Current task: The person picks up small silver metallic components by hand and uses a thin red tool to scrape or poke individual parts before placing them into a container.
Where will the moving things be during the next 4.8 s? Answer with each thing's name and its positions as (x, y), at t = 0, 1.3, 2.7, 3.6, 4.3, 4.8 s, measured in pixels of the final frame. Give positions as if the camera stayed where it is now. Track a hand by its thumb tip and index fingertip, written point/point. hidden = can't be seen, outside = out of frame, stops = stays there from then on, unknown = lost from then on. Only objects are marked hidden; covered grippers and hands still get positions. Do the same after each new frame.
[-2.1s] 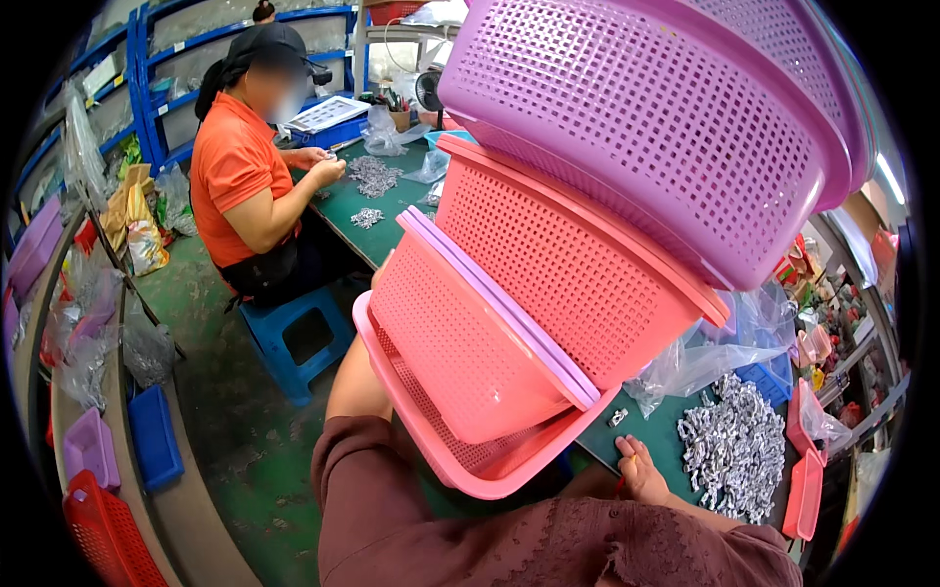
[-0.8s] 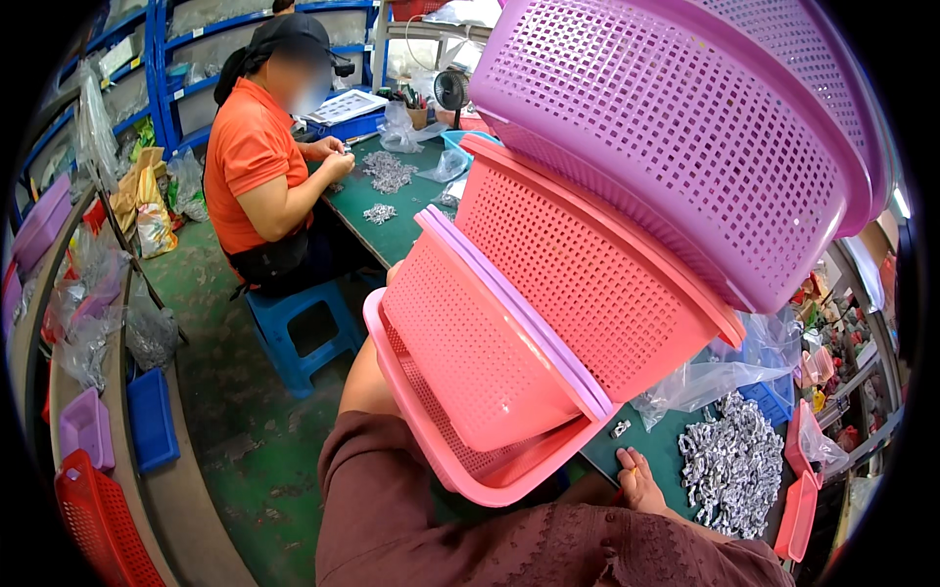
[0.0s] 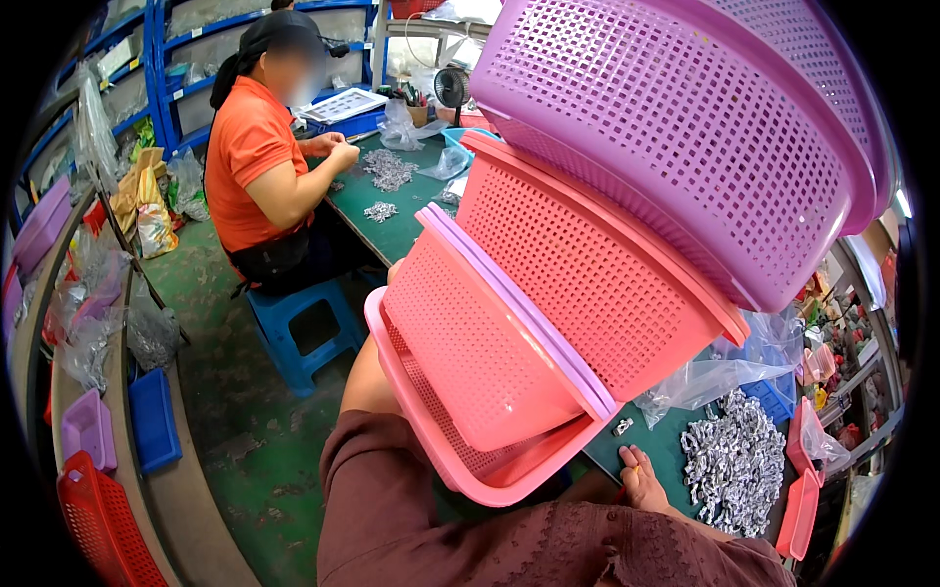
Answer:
red pencil-like tool: hidden (622, 492) (714, 491) (759, 499) (777, 484) (791, 460)
right hand: (623, 491)/(626, 477) (624, 486)/(623, 475) (720, 482)/(741, 452) (769, 482)/(775, 467) (769, 473)/(773, 459) (782, 446)/(782, 451)

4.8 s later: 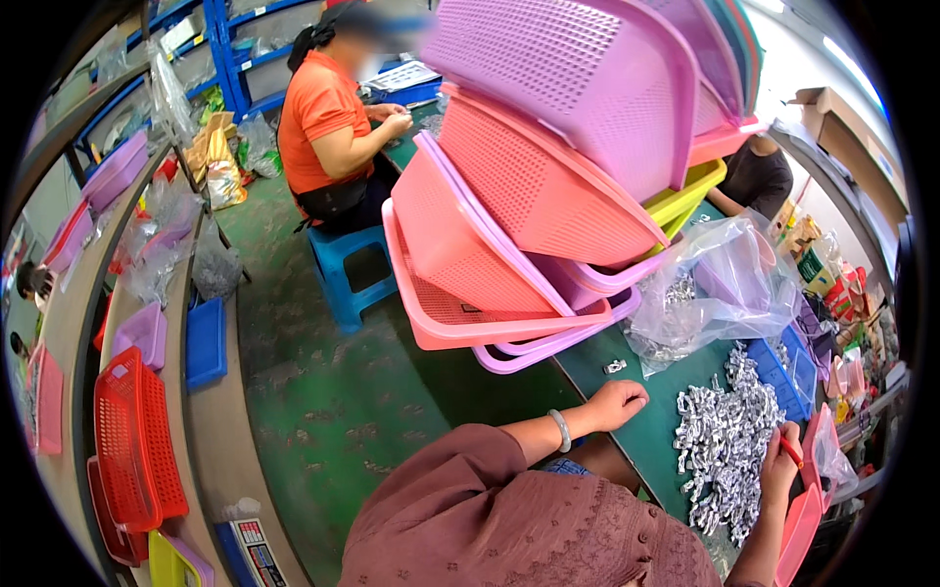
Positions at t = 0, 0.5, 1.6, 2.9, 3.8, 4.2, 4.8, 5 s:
red pencil-like tool: (789, 449) (829, 437) (833, 421) (818, 422) (809, 437) (794, 448) (627, 431) (613, 432)
left hand: (642, 403)/(643, 402) (643, 407)/(643, 407) (642, 411)/(643, 408) (642, 412)/(644, 408) (641, 411)/(642, 408) (639, 408)/(642, 406) (448, 364)/(452, 366) (421, 336)/(423, 337)
right hand: (781, 430)/(780, 436) (829, 415)/(831, 406) (828, 416)/(830, 405) (816, 410)/(816, 406) (810, 421)/(811, 416) (796, 422)/(798, 411) (618, 436)/(621, 419) (601, 445)/(605, 424)

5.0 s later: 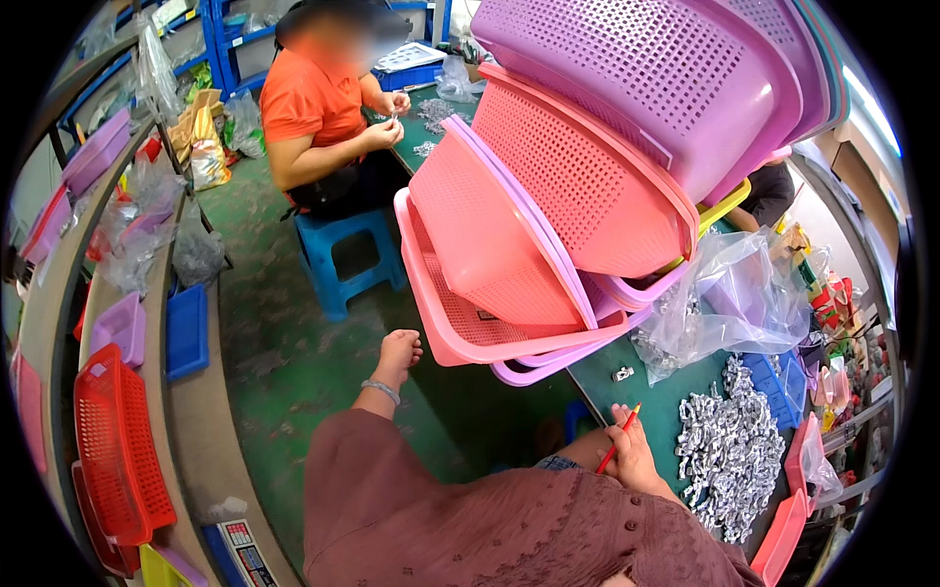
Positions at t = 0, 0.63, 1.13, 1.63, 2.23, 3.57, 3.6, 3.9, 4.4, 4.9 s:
red pencil-like tool: (618, 439) (620, 432) (621, 435) (626, 434) (624, 432) (725, 479) (725, 480) (734, 484) (745, 481) (745, 484)
small silver metal component: hidden hidden hidden hidden hidden (692, 465) (693, 466) (707, 478) (721, 475) (727, 473)
left hand: (417, 333)/(419, 335) (439, 329)/(442, 330) (449, 363)/(452, 367) (435, 252)/(436, 252) (419, 235)/(422, 227) (688, 440)/(685, 471) (690, 443)/(687, 472) (707, 455)/(707, 483) (723, 464)/(719, 478) (727, 472)/(723, 478)
right hand: (605, 452)/(611, 431) (615, 443)/(611, 428) (616, 444)/(612, 431) (617, 443)/(614, 431) (615, 444)/(615, 432) (702, 479)/(720, 467) (704, 479)/(722, 467) (720, 478)/(732, 469) (732, 475)/(741, 467) (735, 475)/(742, 470)

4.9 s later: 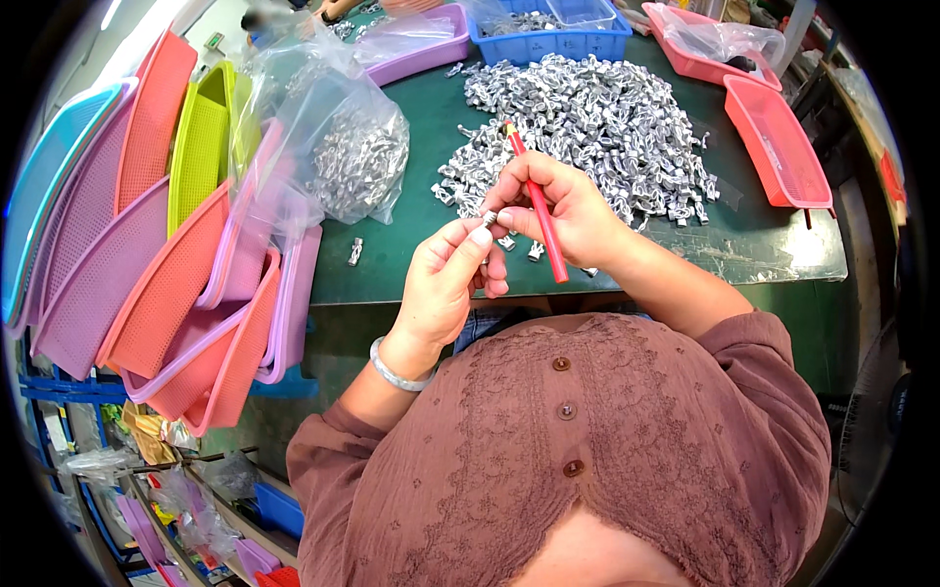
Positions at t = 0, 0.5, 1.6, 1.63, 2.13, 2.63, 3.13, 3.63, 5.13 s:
red pencil-like tool: (539, 203) (604, 170) (631, 189) (631, 189) (621, 189) stops
small silver metal component: (486, 229) (506, 215) (531, 199) (530, 200) (525, 204) (520, 209) stops
left hand: (481, 230)/(502, 230) (497, 215)/(518, 210) (522, 201)/(540, 193) (521, 202)/(540, 193) (517, 207)/(532, 195) (514, 213)/(522, 201) (512, 214)/(520, 202) (512, 213)/(517, 202) (508, 207)/(522, 201)
right hand: (502, 217)/(502, 201) (587, 162)/(544, 138) (579, 192)/(572, 176) (578, 191)/(571, 176) (570, 195)/(561, 181) (569, 190)/(560, 182) (571, 193)/(564, 189) stops

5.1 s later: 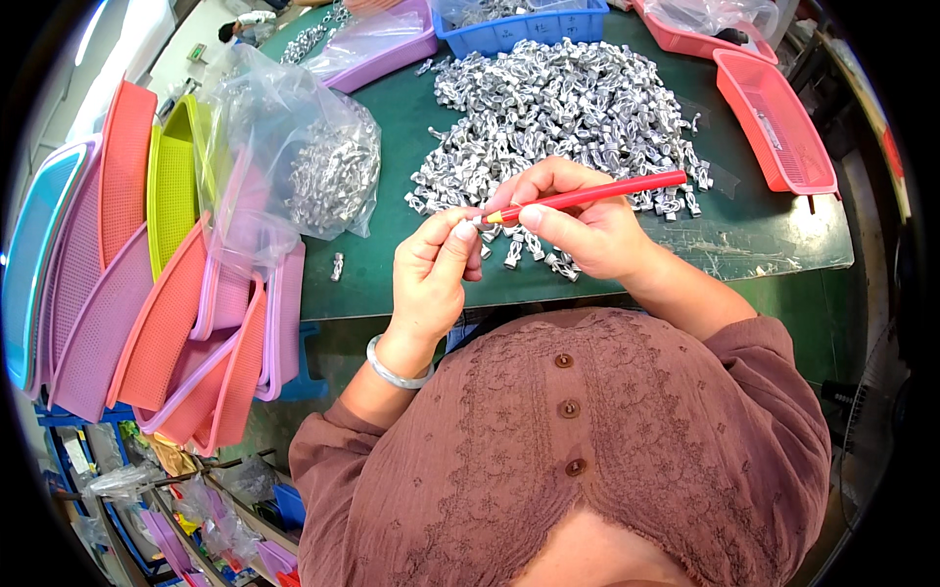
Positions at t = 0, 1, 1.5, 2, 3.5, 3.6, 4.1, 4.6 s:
red pencil-like tool: (583, 195) (583, 195) (595, 191) (592, 219) (612, 185) (610, 182) (599, 183) (586, 187)
small silver metal component: (477, 225) (478, 223) (478, 223) (481, 226) (545, 184) (543, 184) (533, 180) (526, 182)
right hand: (528, 215)/(523, 209) (526, 213)/(521, 206) (545, 200)/(533, 192) (532, 207)/(514, 182) (558, 173)/(553, 140) (555, 171)/(548, 139) (545, 172)/(534, 140) (537, 178)/(527, 147)

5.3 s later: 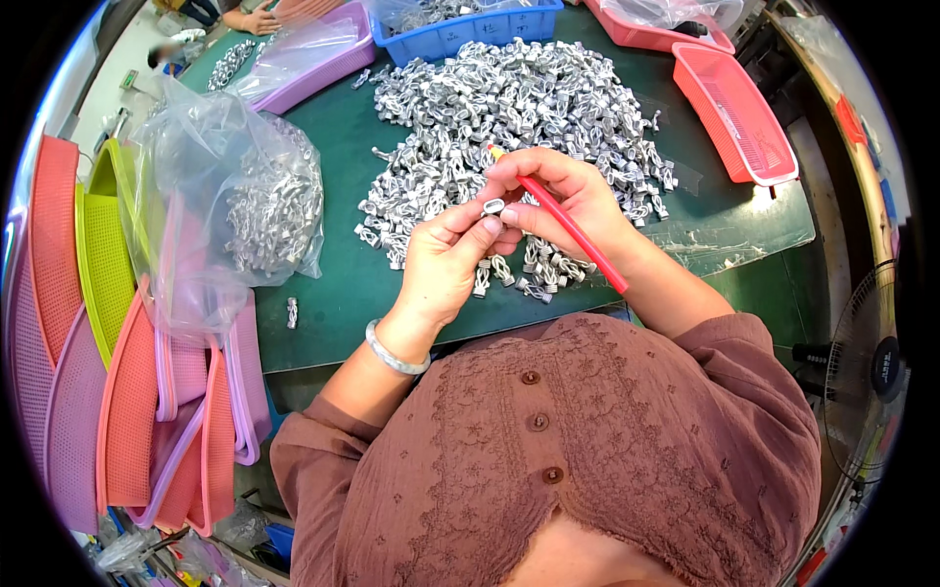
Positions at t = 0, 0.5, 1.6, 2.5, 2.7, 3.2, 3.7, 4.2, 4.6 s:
red pencil-like tool: (561, 217) (567, 210) (569, 200) (571, 204) (572, 205) (574, 209) (570, 222) (565, 237) (718, 151)
small silver metal component: (493, 208) (500, 216) (500, 221) (503, 225) (503, 226) (504, 226) (501, 218) (500, 216) (668, 119)
left hand: (492, 220)/(502, 199) (482, 215)/(508, 209) (483, 216)/(500, 212) (488, 223)/(502, 217) (491, 226)/(502, 220) (494, 230)/(503, 219) (493, 234)/(502, 211) (486, 231)/(493, 200) (433, 253)/(443, 235)
right hand: (506, 212)/(493, 177) (512, 205)/(498, 172) (515, 199)/(499, 168) (516, 205)/(501, 170) (516, 208)/(501, 172) (515, 210)/(501, 172) (514, 218)/(500, 181) (510, 223)/(500, 187) (685, 112)/(690, 85)

